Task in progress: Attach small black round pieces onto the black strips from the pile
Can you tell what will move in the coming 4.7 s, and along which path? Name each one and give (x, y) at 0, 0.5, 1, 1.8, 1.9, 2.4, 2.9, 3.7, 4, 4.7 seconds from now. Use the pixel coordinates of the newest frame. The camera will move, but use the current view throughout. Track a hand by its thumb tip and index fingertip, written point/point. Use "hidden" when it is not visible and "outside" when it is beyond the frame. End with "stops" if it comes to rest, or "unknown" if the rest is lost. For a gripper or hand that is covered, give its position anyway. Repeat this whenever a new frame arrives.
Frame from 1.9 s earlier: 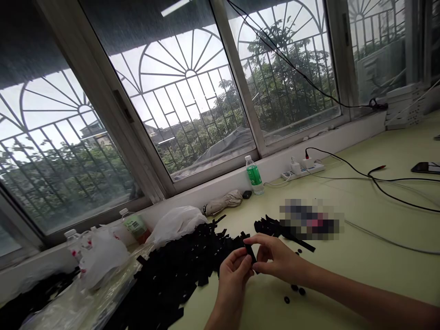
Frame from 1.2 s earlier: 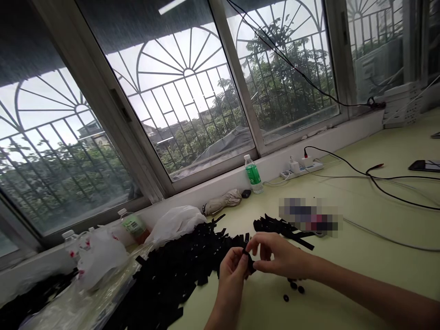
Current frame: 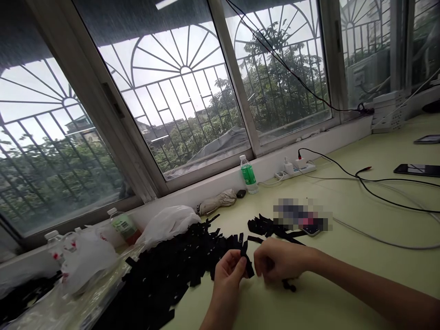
black fabric strip: (246, 258) (247, 258) (246, 259) (247, 262) (246, 262) (234, 251) (223, 253) hidden hidden hidden
left hand: (249, 257)/(248, 259) (250, 259)/(250, 259) (249, 257)/(249, 261) (248, 257)/(246, 264) (247, 258)/(246, 262) (238, 253)/(239, 257) (220, 256)/(220, 245) (280, 293)/(293, 293) (277, 293)/(289, 281) (266, 287)/(275, 288)
right hand: (271, 283)/(262, 281) (251, 261)/(248, 252) (246, 259)/(246, 250) (246, 263)/(250, 262) (246, 263)/(248, 261) (258, 231)/(256, 233) (262, 242)/(260, 243) (260, 232)/(251, 229) (253, 230)/(252, 234) (251, 236)/(254, 233)

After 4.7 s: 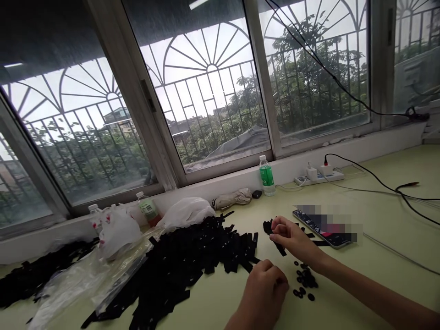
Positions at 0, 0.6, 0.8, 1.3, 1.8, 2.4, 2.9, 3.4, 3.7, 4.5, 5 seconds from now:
black fabric strip: (278, 246) (272, 244) (275, 247) (272, 261) (270, 263) (271, 262) (269, 267) (269, 266) (269, 267) (266, 261) (273, 274)
left hand: (282, 287)/(291, 290) (281, 279)/(291, 280) (276, 267)/(280, 275) (259, 249)/(257, 249) (263, 252)/(258, 250) (265, 255)/(260, 253) (266, 256)/(258, 249) (264, 256)/(260, 252) (267, 255)/(265, 253) (261, 252)/(258, 251) (269, 262)/(266, 260)
right hand: (270, 234)/(273, 232) (270, 244)/(261, 233) (270, 242)/(262, 234) (266, 255)/(259, 245) (263, 261)/(256, 245) (265, 261)/(256, 244) (268, 266)/(255, 247) (269, 267)/(252, 244) (268, 266)/(250, 246) (271, 256)/(260, 246) (304, 302)/(297, 295)

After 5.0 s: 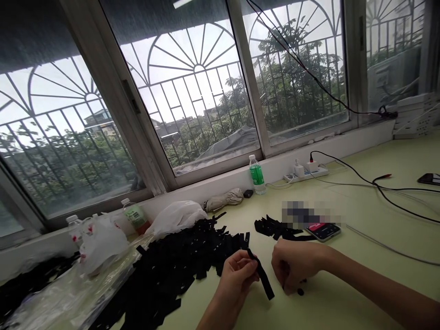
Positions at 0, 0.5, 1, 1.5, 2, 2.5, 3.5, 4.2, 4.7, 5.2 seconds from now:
black fabric strip: (263, 274) (262, 271) (260, 270) (261, 268) (261, 273) (237, 245) hidden hidden hidden hidden
left hand: (258, 263)/(256, 261) (260, 263)/(257, 262) (257, 259)/(253, 259) (257, 258)/(254, 264) (255, 261)/(255, 268) (241, 248)/(238, 252) (285, 292)/(300, 276) (268, 273)/(281, 274) (265, 270)/(274, 272) (263, 266)/(270, 272)
right hand: (293, 299)/(286, 292) (258, 256)/(259, 262) (257, 259)/(256, 266) (255, 266)/(254, 270) (255, 266)/(256, 268) (278, 225)/(280, 230) (284, 227)/(283, 230) (283, 223)/(284, 229) (285, 227)/(275, 228) unknown

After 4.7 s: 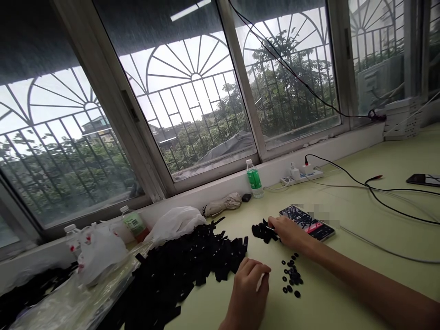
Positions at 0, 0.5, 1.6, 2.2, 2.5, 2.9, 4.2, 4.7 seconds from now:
black fabric strip: hidden hidden (271, 239) (258, 247) (253, 262) (251, 262) (259, 262) (265, 269)
left hand: (263, 274)/(272, 276) (261, 270)/(267, 276) (257, 271)/(265, 275) (255, 260)/(254, 261) (244, 254)/(245, 254) (249, 258)/(249, 255) (251, 269)/(259, 267) (252, 271)/(261, 268)

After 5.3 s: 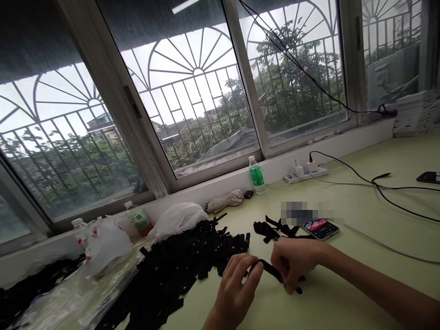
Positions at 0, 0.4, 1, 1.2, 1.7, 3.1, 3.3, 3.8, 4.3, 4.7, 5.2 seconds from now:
black fabric strip: (271, 270) (276, 274) (272, 273) (268, 271) (267, 262) (229, 254) hidden hidden hidden hidden hidden
black fabric strip: hidden hidden hidden hidden hidden (272, 222) (272, 223) (261, 229) (262, 228) (260, 229) (254, 244)
left hand: (256, 270)/(266, 267) (260, 276)/(271, 274) (259, 262)/(265, 266) (256, 259)/(260, 263) (253, 261)/(257, 261) (230, 252)/(233, 248) (242, 259)/(247, 248) (292, 296)/(303, 286) (285, 284)/(296, 283) (281, 277)/(290, 287) (254, 251)/(253, 251)
right hand: (292, 295)/(288, 283) (292, 293)/(291, 286) (255, 254)/(258, 255) (254, 257)/(255, 255) (254, 254)/(253, 258) (276, 230)/(274, 231) (277, 223)/(274, 228) (262, 227)/(259, 227) (263, 226)/(258, 221) (262, 232)/(256, 226) (255, 252)/(247, 239)

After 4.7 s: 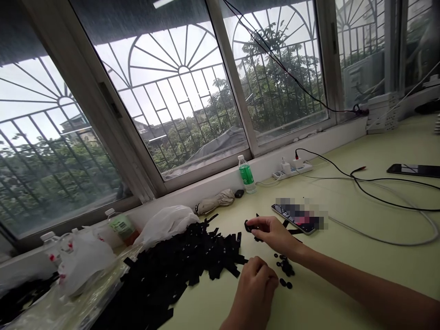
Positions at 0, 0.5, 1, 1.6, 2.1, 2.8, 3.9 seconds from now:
black fabric strip: (250, 228) (245, 245) (247, 257) (247, 263) (251, 271) stops
left hand: (272, 276)/(280, 284) (244, 252)/(244, 252) (244, 254)/(243, 253) (242, 253)/(240, 254) (246, 261)/(247, 260) stops
right hand: (252, 231)/(246, 225) (245, 252)/(238, 240) (247, 265)/(234, 250) (264, 273)/(263, 265) (277, 279)/(272, 282) (281, 273)/(272, 283) (278, 277)/(264, 276)

